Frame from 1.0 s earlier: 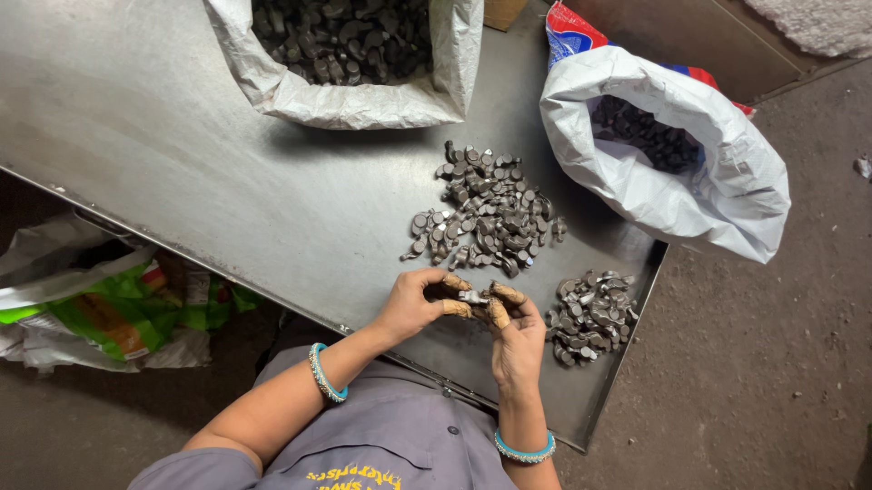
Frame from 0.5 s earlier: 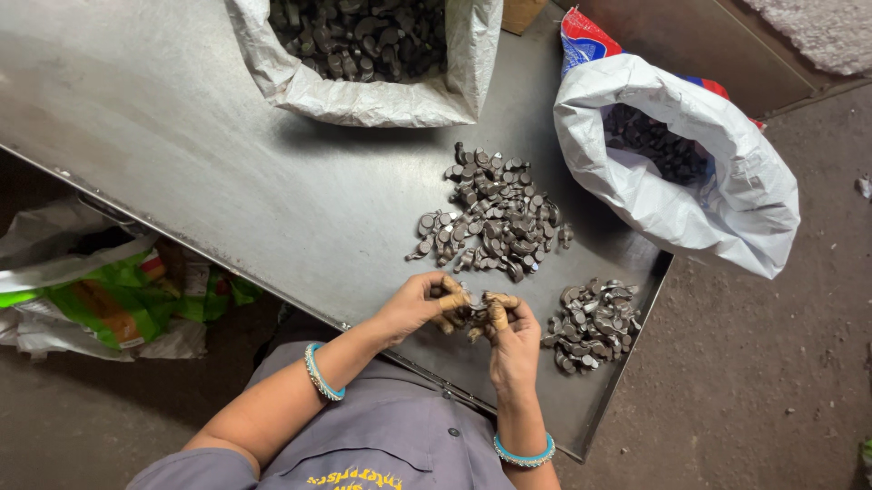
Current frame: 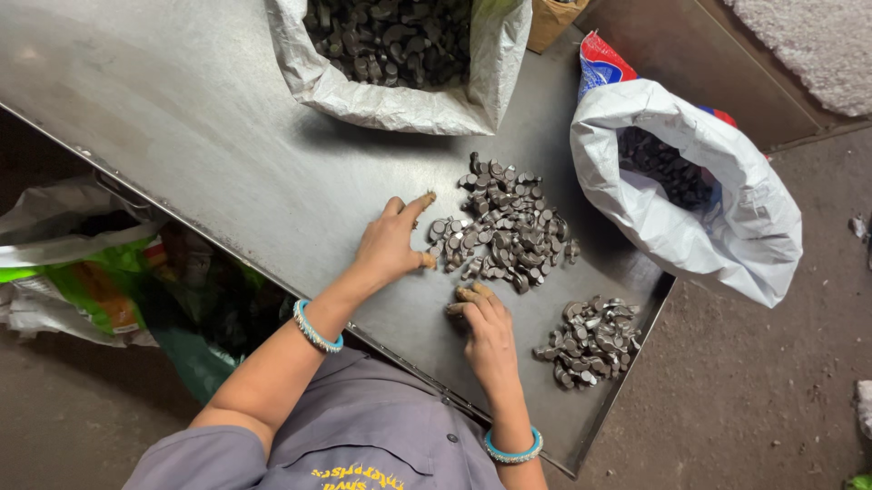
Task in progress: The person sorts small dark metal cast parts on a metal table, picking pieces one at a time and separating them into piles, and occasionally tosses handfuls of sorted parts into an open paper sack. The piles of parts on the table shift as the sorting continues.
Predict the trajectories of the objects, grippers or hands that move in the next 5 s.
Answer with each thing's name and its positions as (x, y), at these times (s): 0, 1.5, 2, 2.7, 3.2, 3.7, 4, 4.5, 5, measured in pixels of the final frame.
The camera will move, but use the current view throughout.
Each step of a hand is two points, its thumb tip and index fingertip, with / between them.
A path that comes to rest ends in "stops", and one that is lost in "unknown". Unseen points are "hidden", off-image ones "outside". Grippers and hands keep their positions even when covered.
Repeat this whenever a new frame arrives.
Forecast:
handful of dark metal cast parts: (463, 313) (528, 328) (639, 359) hidden hidden hidden hidden hidden hidden
handful of dark metal cast parts: hidden hidden hidden (456, 291) (462, 296) (461, 331) (462, 336) (459, 329) (460, 337)
left hand: (433, 265)/(432, 202) (475, 309)/(465, 302) (484, 312)/(495, 290) (450, 314)/(454, 272) (456, 307)/(460, 274) (496, 315)/(491, 321) (491, 308)/(499, 327) (483, 295)/(487, 312) (489, 305)/(497, 318)
right hand: (474, 321)/(459, 306) (521, 326)/(528, 307) (633, 353)/(649, 338) (503, 320)/(521, 299) (520, 319)/(534, 309) (519, 320)/(521, 304) (517, 311)/(512, 303) (581, 265)/(597, 234) (572, 261)/(586, 210)

